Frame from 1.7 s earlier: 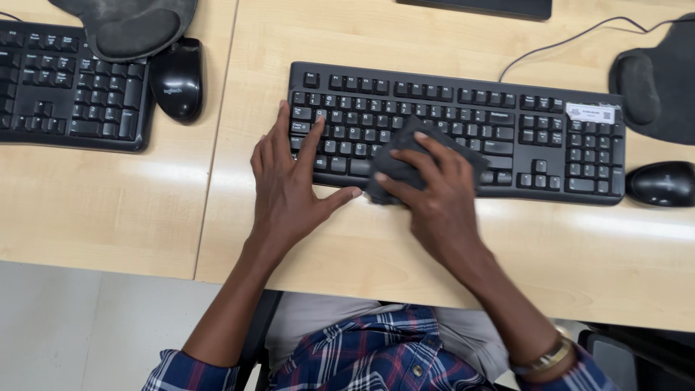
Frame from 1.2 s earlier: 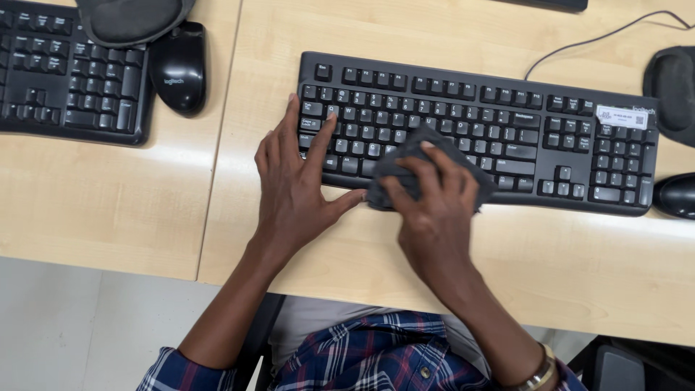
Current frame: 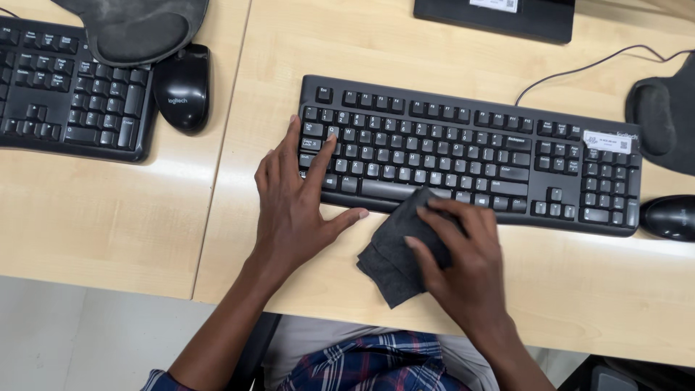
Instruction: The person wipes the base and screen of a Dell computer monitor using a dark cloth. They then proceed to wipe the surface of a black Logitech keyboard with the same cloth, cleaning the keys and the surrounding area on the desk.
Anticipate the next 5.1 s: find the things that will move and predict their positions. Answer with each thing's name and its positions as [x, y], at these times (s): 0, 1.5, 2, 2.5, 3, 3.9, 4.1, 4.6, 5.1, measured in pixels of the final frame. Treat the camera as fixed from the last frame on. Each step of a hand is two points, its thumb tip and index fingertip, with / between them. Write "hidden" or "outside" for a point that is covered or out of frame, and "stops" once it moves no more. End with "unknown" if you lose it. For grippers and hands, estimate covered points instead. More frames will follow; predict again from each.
dark gray cleaning cloth: [406, 248] [404, 251] [452, 241] [448, 222] [409, 174] [385, 90] [518, 117] [595, 129] [551, 198]
left hand: [368, 218]/[333, 139] [372, 213]/[334, 135] [370, 217]/[332, 137] [367, 216]/[331, 136] [368, 211]/[330, 136] [355, 211]/[274, 123] [349, 214]/[269, 130] [352, 212]/[273, 128] [355, 211]/[281, 128]
right hand: [415, 242]/[424, 218] [421, 229]/[413, 194] [433, 254]/[431, 224] [434, 238]/[437, 202] [404, 214]/[362, 185] [356, 139]/[341, 103] [499, 152]/[495, 120] [567, 160]/[579, 131] [545, 238]/[547, 196]

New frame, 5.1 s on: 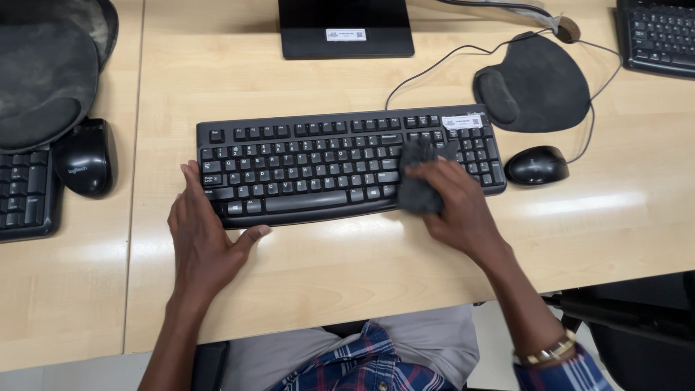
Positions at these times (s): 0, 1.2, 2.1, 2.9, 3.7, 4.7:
dark gray cleaning cloth: [419, 176] [489, 171] [385, 188] [303, 183] [226, 121] [227, 174]
left hand: [271, 228]/[183, 167] [274, 225]/[185, 162] [277, 228]/[187, 165] [272, 230]/[174, 157] [265, 229]/[150, 152] [242, 227]/[132, 154]
right hand: [428, 209]/[413, 174] [485, 199]/[490, 161] [378, 217]/[357, 182] [321, 217]/[291, 207] [240, 161]/[199, 136] [256, 219]/[210, 212]

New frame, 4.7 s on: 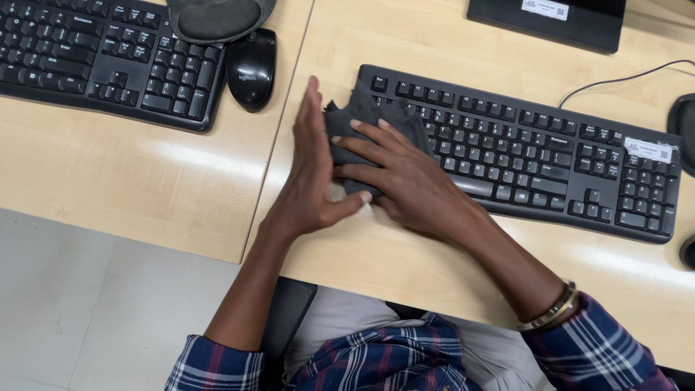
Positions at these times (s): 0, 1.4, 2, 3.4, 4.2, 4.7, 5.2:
dark gray cleaning cloth: [371, 136] [399, 54] [429, 162] [493, 175] [387, 88] [389, 150] [480, 122]
left hand: [371, 194]/[312, 91] [319, 149]/[270, 84] [412, 185]/[389, 87] [429, 159]/[458, 152] [383, 199]/[331, 100] [370, 196]/[317, 99] [389, 203]/[319, 103]
right hand: [381, 190]/[344, 169] [386, 74]/[386, 10] [402, 125]/[404, 86] [502, 179]/[496, 141] [393, 136]/[361, 85] [357, 195]/[368, 153] [474, 160]/[459, 112]

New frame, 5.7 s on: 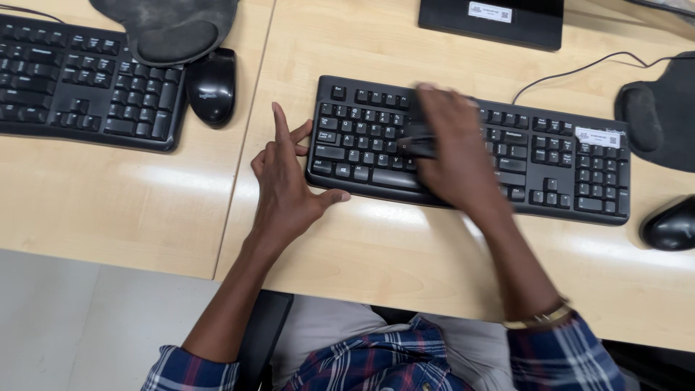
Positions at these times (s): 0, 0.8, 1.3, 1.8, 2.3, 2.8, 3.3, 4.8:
dark gray cleaning cloth: [426, 125] [502, 168] [492, 179] [446, 179] [607, 132] [520, 92] [489, 85] [482, 99]
left hand: [357, 201]/[272, 110] [349, 202]/[273, 111] [342, 200]/[293, 118] [341, 199]/[301, 119] [345, 197]/[301, 116] [345, 195]/[298, 114] [346, 194]/[299, 112] [345, 195]/[291, 111]
right hand: [426, 154]/[424, 87] [476, 198]/[481, 151] [506, 203]/[493, 178] [447, 221]/[433, 192] [598, 136]/[621, 112] [525, 107]/[512, 89] [497, 105]/[473, 83] [487, 118]/[466, 101]

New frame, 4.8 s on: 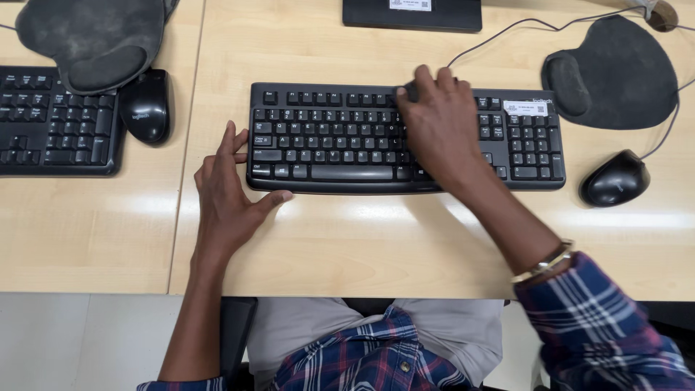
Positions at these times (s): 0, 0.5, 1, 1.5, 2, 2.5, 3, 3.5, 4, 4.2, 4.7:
dark gray cleaning cloth: [417, 91] [449, 98] [454, 80] [561, 127] [528, 170] [407, 192] [430, 201] [417, 202] [352, 205] [312, 202] [374, 203]
left hand: [296, 199]/[227, 124] [295, 200]/[228, 123] [286, 201]/[230, 127] [290, 201]/[231, 129] [293, 202]/[235, 124] [299, 202]/[240, 127] [304, 200]/[247, 132] [307, 204]/[250, 131] [283, 202]/[253, 134] [274, 201]/[252, 135] [274, 199]/[253, 133]
right hand: [424, 109]/[403, 95] [409, 106]/[420, 118] [451, 110]/[430, 86] [558, 152]/[566, 110] [520, 186]/[530, 164] [404, 217]/[392, 192] [436, 223]/[419, 202] [423, 218]/[409, 200] [364, 220]/[346, 201] [325, 221]/[307, 201] [386, 218]/[373, 200]

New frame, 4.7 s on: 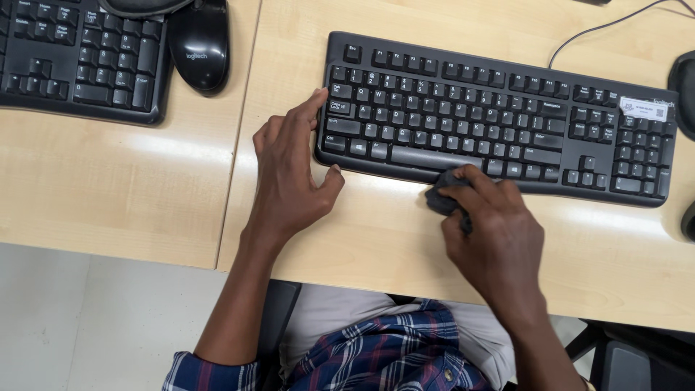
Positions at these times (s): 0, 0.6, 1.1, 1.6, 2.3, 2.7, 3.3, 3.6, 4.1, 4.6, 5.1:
dark gray cleaning cloth: [450, 195] [431, 199] [411, 164] [410, 167] [366, 121] [340, 32] [352, 43] [384, 96] [350, 43] [431, 168] [410, 144]
left hand: [333, 175]/[323, 91] [332, 173]/[321, 93] [331, 171]/[317, 91] [337, 160]/[317, 91] [296, 147]/[271, 72] [349, 168]/[244, 70] [358, 166]/[255, 66] [357, 167]/[257, 69] [357, 173]/[257, 69] [356, 176]/[276, 76] [321, 130]/[280, 69]
right hand: [462, 216]/[448, 192] [424, 201]/[404, 175] [407, 186]/[399, 161] [406, 199]/[398, 167] [337, 175]/[321, 124] [332, 62]/[309, 26] [354, 84]/[333, 41] [387, 142]/[357, 104] [351, 84]/[320, 44] [431, 198]/[398, 179] [366, 177]/[344, 139]

